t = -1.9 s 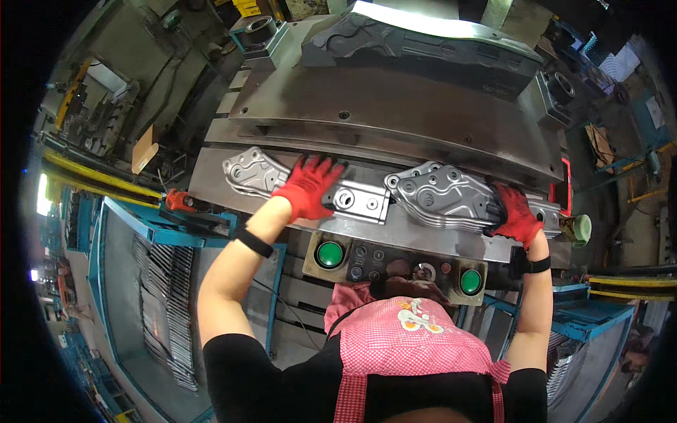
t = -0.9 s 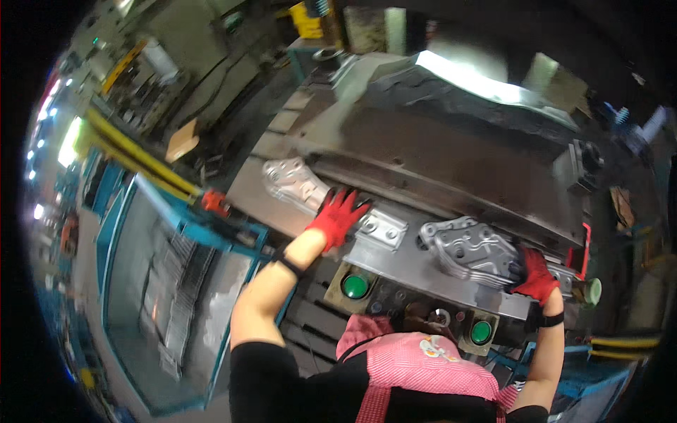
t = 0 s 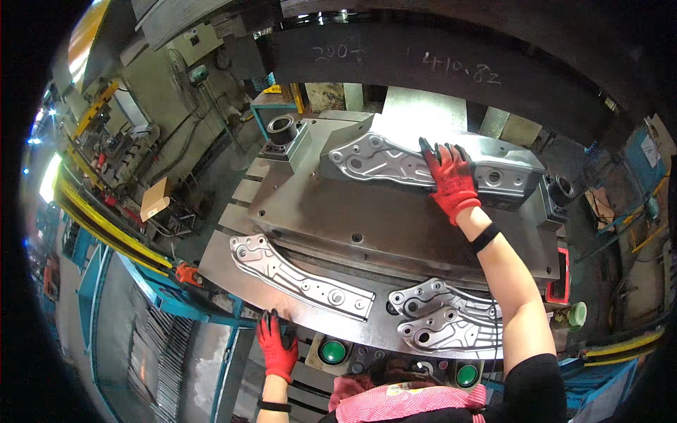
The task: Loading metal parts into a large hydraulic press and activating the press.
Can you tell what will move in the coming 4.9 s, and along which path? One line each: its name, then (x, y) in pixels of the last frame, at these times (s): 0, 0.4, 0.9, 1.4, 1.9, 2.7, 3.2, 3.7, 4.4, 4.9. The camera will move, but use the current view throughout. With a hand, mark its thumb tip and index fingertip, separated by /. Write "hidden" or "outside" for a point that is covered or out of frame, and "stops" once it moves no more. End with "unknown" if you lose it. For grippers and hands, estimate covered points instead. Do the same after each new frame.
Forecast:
stamped silver metal bracket: (425, 167) (422, 164) (422, 164) (422, 164) (422, 164) (422, 164) (426, 162) (303, 263) (306, 279) (306, 279)
stamped silver metal bracket: (469, 332) (469, 332) (469, 332) (469, 332) (469, 332) (469, 332) (468, 330) (475, 328) (490, 246) (424, 169)
left hand: (295, 338)/(274, 314) (323, 342)/(301, 329) (327, 347)/(303, 324) (332, 347)/(307, 319) (333, 346)/(307, 318) (308, 262)/(284, 232) (443, 170)/(453, 154) (296, 264)/(310, 254) (281, 295)/(271, 271) (285, 331)/(272, 310)
right hand: (442, 169)/(423, 142) (459, 235)/(476, 182) (468, 371)/(483, 365) (457, 373)/(481, 364) (455, 372)/(477, 365) (477, 358)/(496, 320) (476, 354)/(483, 313) (480, 352)/(488, 310) (500, 277)/(510, 230) (429, 167)/(418, 140)

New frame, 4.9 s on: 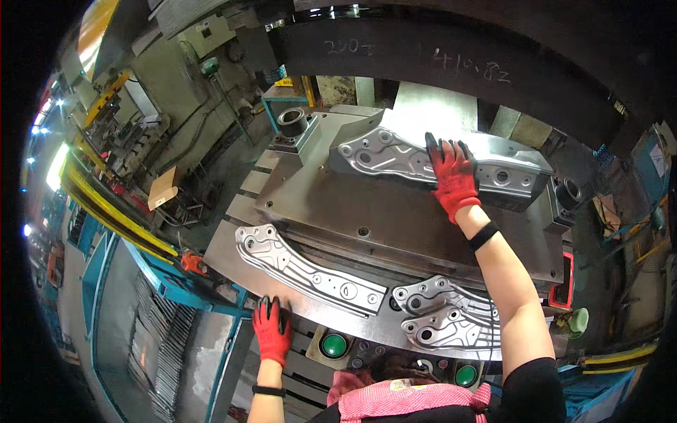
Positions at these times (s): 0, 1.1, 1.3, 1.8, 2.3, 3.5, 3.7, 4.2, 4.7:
stamped silver metal bracket: (434, 166) (435, 161) (435, 161) (435, 161) (435, 161) (371, 231) (320, 259) (317, 269) (316, 271)
stamped silver metal bracket: (471, 333) (471, 333) (471, 333) (471, 333) (471, 333) (478, 328) (481, 325) (499, 305) (439, 163)
left hand: (288, 323)/(276, 301) (334, 343)/(309, 317) (332, 341)/(308, 317) (331, 341)/(306, 315) (311, 325)/(306, 317) (356, 237)/(379, 219) (312, 260)/(329, 248) (301, 274)/(297, 246) (284, 304)/(273, 282)
right hand: (439, 164)/(429, 136) (457, 376)/(481, 370) (456, 376)/(480, 370) (457, 374)/(480, 368) (491, 376)/(509, 373) (481, 351)/(491, 313) (483, 350)/(494, 308) (504, 324)/(516, 294) (438, 157)/(418, 135)

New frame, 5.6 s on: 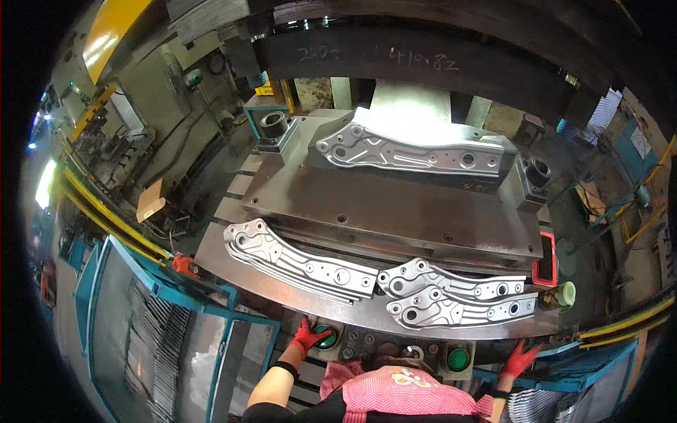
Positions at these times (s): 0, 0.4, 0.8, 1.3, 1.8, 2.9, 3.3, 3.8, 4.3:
stamped silver metal bracket: (407, 157) (407, 157) (407, 157) (407, 157) (407, 157) (305, 252) (307, 259) stops
stamped silver metal bracket: (461, 312) (461, 312) (461, 312) (461, 312) (461, 312) (460, 307) (472, 294) (405, 148) (403, 160)
left hand: (329, 334)/(300, 317) (326, 339)/(298, 315) (322, 337)/(297, 313) (329, 334)/(305, 310) (267, 286)/(238, 270) (293, 249)/(308, 239) (292, 262)/(282, 238) (273, 292)/(258, 272) (303, 327)/(286, 313)
right hand: (524, 340)/(543, 341) (453, 361)/(474, 352) (449, 362)/(472, 352) (452, 362)/(477, 355) (489, 336)/(524, 311) (466, 330)/(474, 288) (488, 309)/(493, 281) (406, 147)/(386, 129) (412, 187)/(415, 137)

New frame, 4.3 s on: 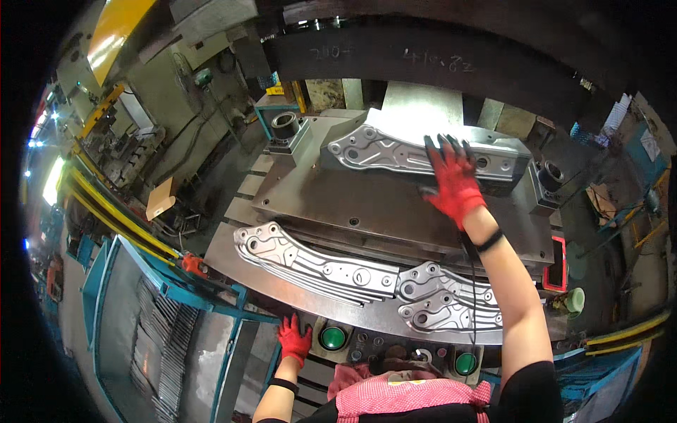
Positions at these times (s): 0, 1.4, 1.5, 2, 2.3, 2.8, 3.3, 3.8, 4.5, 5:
stamped silver metal bracket: (421, 158) (421, 158) (421, 158) (421, 158) (421, 158) (419, 160) (316, 254) (316, 260) stops
stamped silver metal bracket: (468, 316) (468, 316) (468, 316) (468, 316) (468, 316) (469, 317) (474, 311) (486, 221) (423, 157) (421, 160)
left hand: (310, 330)/(294, 315) (330, 336)/(307, 311) (331, 335)/(308, 309) (271, 311)/(248, 298) (332, 216)/(319, 180) (412, 155)/(421, 143) (310, 251)/(323, 239) (284, 279)/(269, 258) (295, 328)/(278, 312) (336, 335)/(309, 321)
right hand: (425, 191)/(429, 140) (456, 366)/(482, 355) (456, 367)/(482, 357) (508, 353)/(540, 345) (467, 341)/(478, 301) (471, 340)/(477, 301) (474, 335)/(484, 295) (491, 251)/(504, 209) (415, 180)/(409, 133) (522, 341)/(550, 340)

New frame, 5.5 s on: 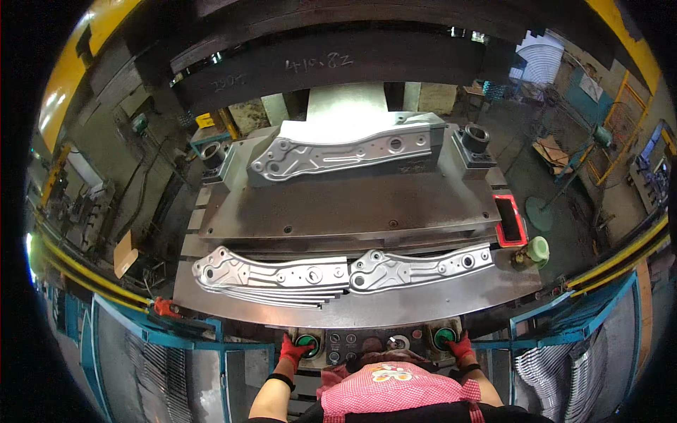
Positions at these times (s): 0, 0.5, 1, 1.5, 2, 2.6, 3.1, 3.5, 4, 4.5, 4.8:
stamped silver metal bracket: (268, 274) (268, 274) (268, 274) (278, 269) (264, 275) (282, 278) (282, 278) hidden hidden hidden hidden
stamped silver metal bracket: (340, 155) (340, 155) (340, 155) (340, 155) (340, 155) (336, 154) (270, 258) (265, 265) stops
stamped silver metal bracket: (421, 268) (421, 268) (421, 268) (421, 268) (421, 268) (421, 268) (430, 267) (436, 268) (351, 148) stops
left hand: (311, 347)/(283, 334) (315, 344)/(287, 329) (310, 345)/(288, 330) (337, 294)/(328, 247) (322, 300)/(315, 253) (344, 167)/(359, 134) (262, 278)/(273, 239) (258, 280)/(242, 239) (255, 308)/(227, 293) (297, 343)/(273, 334) (317, 340)/(291, 333)
right hand: (442, 343)/(465, 328) (445, 344)/(467, 331) (449, 342)/(468, 333) (428, 295)/(426, 252) (442, 293)/(436, 253) (442, 294)/(439, 251) (445, 289)/(442, 248) (451, 290)/(447, 248) (359, 155)/(340, 125) (354, 177)/(341, 129) (477, 260)/(511, 238)

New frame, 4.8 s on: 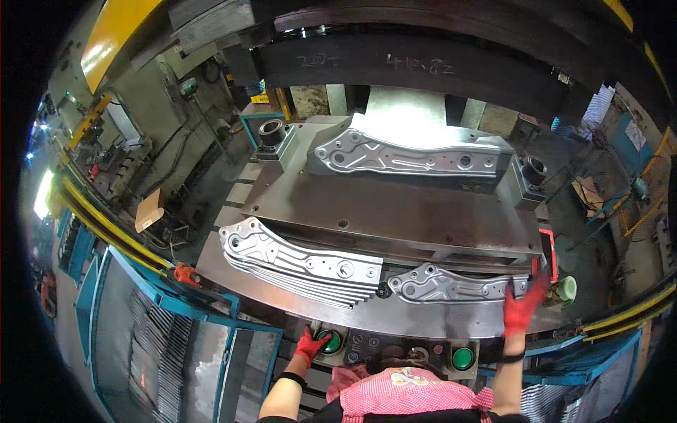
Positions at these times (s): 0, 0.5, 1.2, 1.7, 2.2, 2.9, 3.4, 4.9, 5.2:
stamped silver metal bracket: (405, 160) (405, 160) (405, 160) (405, 160) (405, 160) (331, 234) (310, 252) (295, 252) (295, 252)
stamped silver metal bracket: (457, 286) (457, 286) (457, 286) (457, 286) (457, 286) (459, 288) (483, 283) (398, 160) (398, 160)
left hand: (331, 338)/(304, 326) (326, 344)/(298, 326) (325, 341)/(300, 323) (303, 336)/(297, 326) (393, 196)/(399, 165) (306, 229)/(327, 213) (300, 257)/(291, 233) (329, 342)/(302, 323) (324, 341)/(299, 322)
right hand: (509, 286)/(543, 270) (453, 362)/(475, 352) (452, 362)/(476, 354) (475, 359)/(503, 350) (463, 315)/(471, 275) (466, 314)/(467, 270) (485, 303)/(493, 264) (461, 365)/(474, 359) (455, 360)/(473, 351)

